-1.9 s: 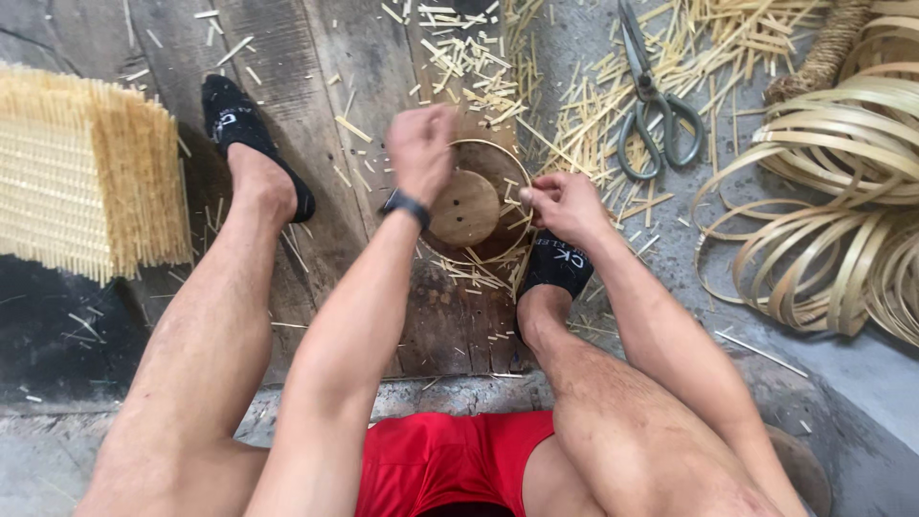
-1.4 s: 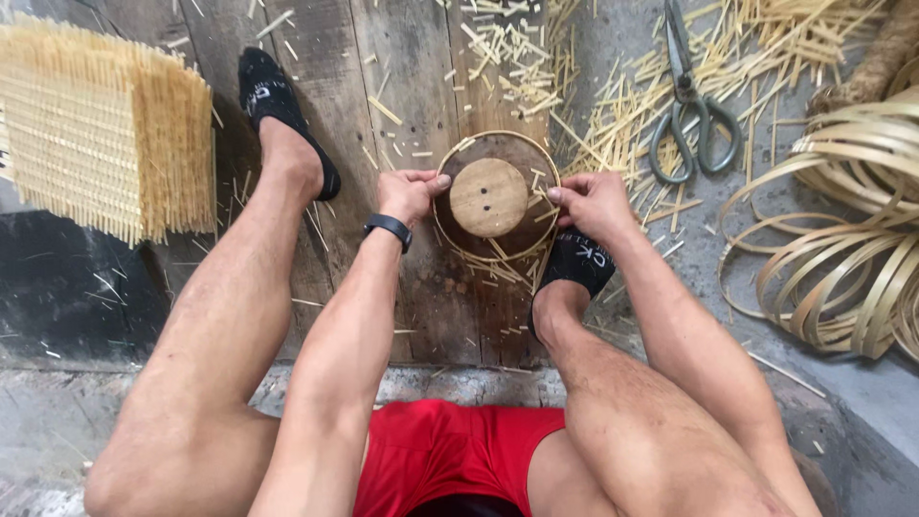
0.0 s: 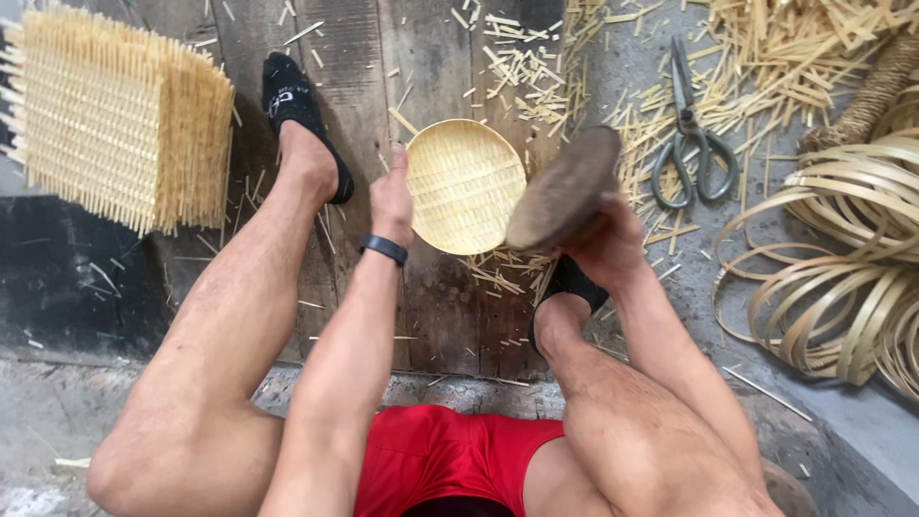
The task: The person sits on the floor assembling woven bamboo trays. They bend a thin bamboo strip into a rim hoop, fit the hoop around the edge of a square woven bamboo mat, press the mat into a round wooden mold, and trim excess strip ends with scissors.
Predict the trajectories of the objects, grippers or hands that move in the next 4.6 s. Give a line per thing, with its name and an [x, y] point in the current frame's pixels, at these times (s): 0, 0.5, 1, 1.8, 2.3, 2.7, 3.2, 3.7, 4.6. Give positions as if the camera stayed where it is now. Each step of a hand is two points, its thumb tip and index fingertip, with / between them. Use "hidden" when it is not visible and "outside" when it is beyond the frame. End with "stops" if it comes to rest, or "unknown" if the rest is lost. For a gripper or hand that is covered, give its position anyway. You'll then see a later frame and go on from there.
round wooden mold: [564, 190] [586, 223] [533, 180] [491, 151] [491, 151] [491, 151] hidden hidden hidden
round woven bamboo tray: [464, 187] [455, 147] outside outside outside outside hidden hidden hidden
woven bamboo mat: hidden hidden hidden [78, 108] [106, 114] [41, 107] [474, 173] [480, 172] [471, 179]
left hand: [397, 146]/[418, 178] [383, 136]/[392, 139] [473, 158]/[476, 160] [154, 134]/[143, 136] [200, 181]/[144, 147] outside [473, 245]/[497, 214] [428, 184]/[414, 173] [363, 148]/[322, 124]
right hand: [598, 198]/[564, 168] [637, 232]/[600, 206] [586, 190]/[546, 189] [536, 209]/[532, 217] [531, 209]/[529, 216] [545, 194]/[539, 198] [546, 172]/[557, 157] [542, 176]/[557, 162] outside

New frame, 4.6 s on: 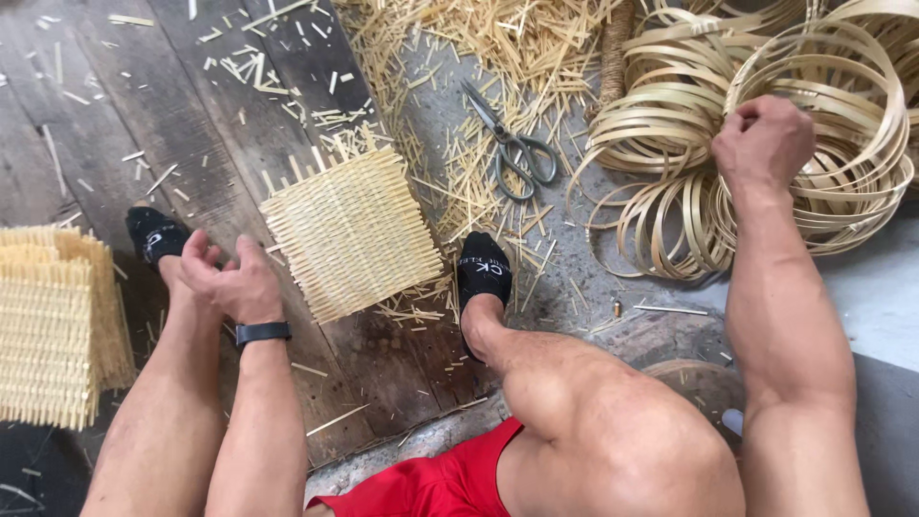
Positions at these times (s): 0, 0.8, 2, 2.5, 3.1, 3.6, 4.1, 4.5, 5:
thin bamboo hoop: [811, 108] [447, 193] [333, 210] [313, 169] [326, 191] [325, 198] [362, 219] stops
left hand: [246, 240]/[199, 234] [372, 158]/[394, 141] [215, 150]/[225, 186] [198, 169]/[225, 201] [211, 176]/[238, 203] [234, 198]/[252, 201] [307, 237]/[299, 233] [309, 238]/[298, 232] [317, 237]/[309, 234]
right hand: [743, 121]/[739, 120] [414, 219]/[418, 177] [366, 103]/[381, 144] [400, 91]/[409, 141] [385, 116]/[416, 165] [386, 158]/[381, 152] [409, 187]/[410, 178] [403, 181]/[405, 175] [405, 178]/[411, 174]

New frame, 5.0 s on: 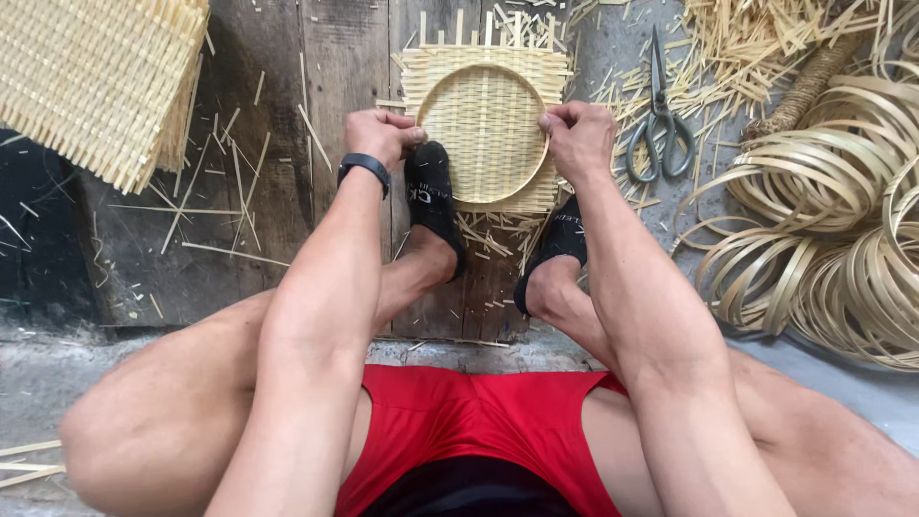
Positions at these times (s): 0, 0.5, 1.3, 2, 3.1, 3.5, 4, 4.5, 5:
woven bamboo mat: [482, 129] [482, 129] [500, 104] [490, 135] [500, 138] [500, 145] [497, 141] [502, 148] [504, 158]
large metal scissors: [659, 108] [659, 108] [659, 108] [659, 108] [648, 127] [627, 152] [599, 176] [579, 150] [576, 140]
left hand: [420, 129]/[413, 121] [423, 129]/[412, 121] [487, 73]/[491, 63] [498, 97]/[490, 76] [514, 187]/[508, 120] [501, 196]/[516, 124] [503, 187]/[500, 112] [513, 190]/[505, 119] [499, 204]/[523, 141]
right hand: [544, 116]/[550, 114] [544, 115]/[549, 113] [468, 184]/[454, 138] [557, 58]/[544, 67] [619, 169]/[631, 158] [589, 175]/[586, 190] [571, 186]/[597, 194] [599, 168]/[614, 163] [589, 162]/[613, 150]

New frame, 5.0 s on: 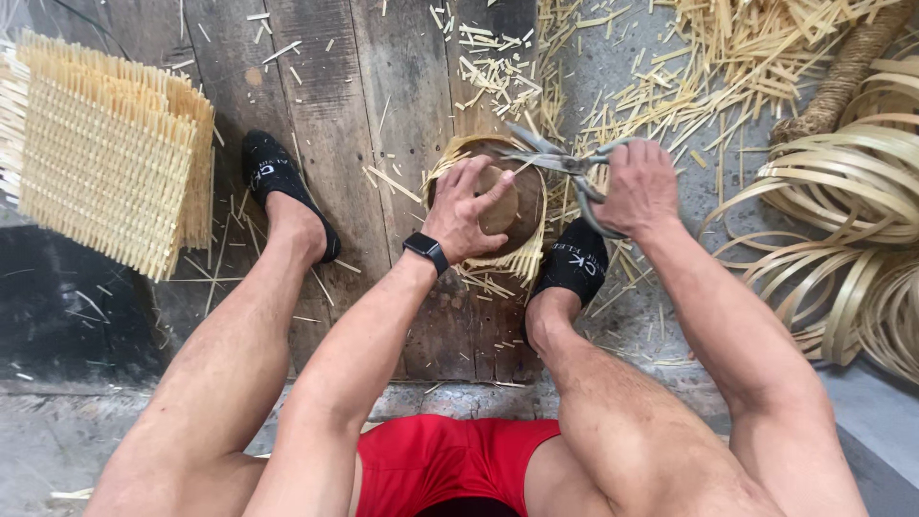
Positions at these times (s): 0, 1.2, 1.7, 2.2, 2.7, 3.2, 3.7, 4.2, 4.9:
left hand: [501, 239]/[514, 176] [507, 227]/[507, 160] [528, 215]/[476, 150] [521, 220]/[491, 145] [507, 240]/[521, 161] [526, 227]/[514, 152] [507, 248]/[528, 174] [513, 243]/[525, 179] [481, 257]/[526, 215]
right hand: [597, 183]/[622, 167] [608, 175]/[627, 170] [602, 181]/[628, 163] [605, 181]/[624, 167] [596, 177]/[625, 156] [599, 177]/[621, 163] [605, 173]/[623, 168] [616, 171]/[630, 170] [593, 184]/[623, 160]

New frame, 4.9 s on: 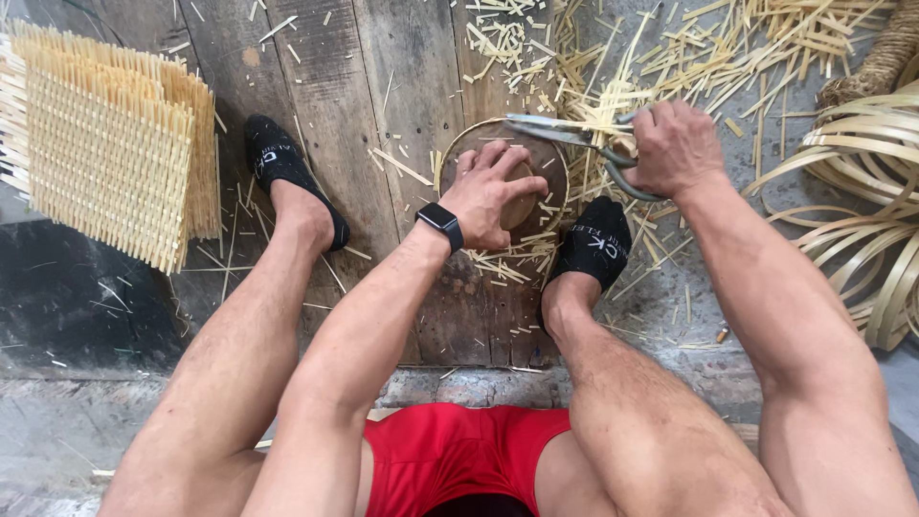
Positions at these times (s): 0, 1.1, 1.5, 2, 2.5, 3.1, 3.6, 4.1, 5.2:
round wooden mold: [503, 182] [500, 193] [506, 212] [502, 205] [483, 181] [487, 179] [485, 192] [477, 198] [639, 152]
woven bamboo mat: [503, 182] [501, 192] [507, 206] [502, 203] [481, 181] [479, 180] [480, 189] [476, 193] [454, 213]
thin bamboo hoop: [503, 182] [501, 192] [507, 206] [502, 203] [481, 181] [479, 180] [480, 189] [476, 193] [454, 213]
large metal scissors: [596, 136] [700, 70] stops
left hand: [495, 238]/[542, 192] [493, 113]/[483, 117] [523, 138]/[514, 141] [497, 168]/[492, 130] [443, 203]/[418, 176] [442, 160]/[435, 148] [529, 147]/[525, 133] [441, 128]/[444, 151] [407, 191]/[413, 192]
right hand: [615, 155]/[649, 127] [545, 171]/[554, 162] [550, 181]/[560, 177] [605, 138]/[597, 148] [544, 183]/[556, 170] [543, 181]/[555, 176] [537, 190]/[544, 186] [487, 203]/[525, 189] [695, 164]/[662, 127]

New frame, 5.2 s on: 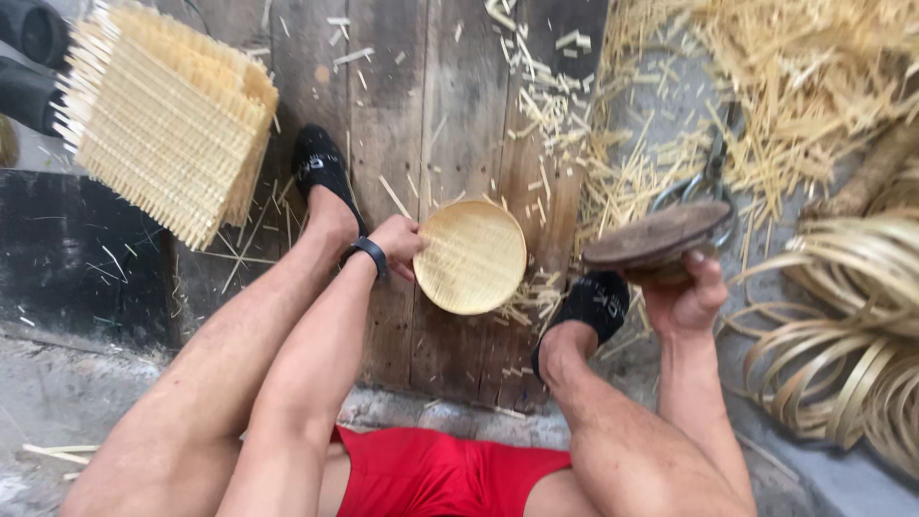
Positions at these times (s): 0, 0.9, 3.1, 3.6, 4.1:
round wooden mold: [656, 238] [494, 200] [495, 222] hidden hidden
woven bamboo mat: [470, 257] outside outside hidden hidden
thin bamboo hoop: [470, 257] outside outside hidden hidden
woven bamboo mat: hidden hidden [443, 78] [512, 202] [486, 216]
left hand: [428, 229]/[433, 231] [365, 143]/[340, 103] [408, 187]/[412, 178] [447, 208]/[433, 191] [424, 222]/[407, 199]
right hand: [697, 258]/[671, 221] [547, 222]/[544, 222] [616, 204]/[581, 206] [566, 222]/[575, 210] [681, 240]/[703, 228]

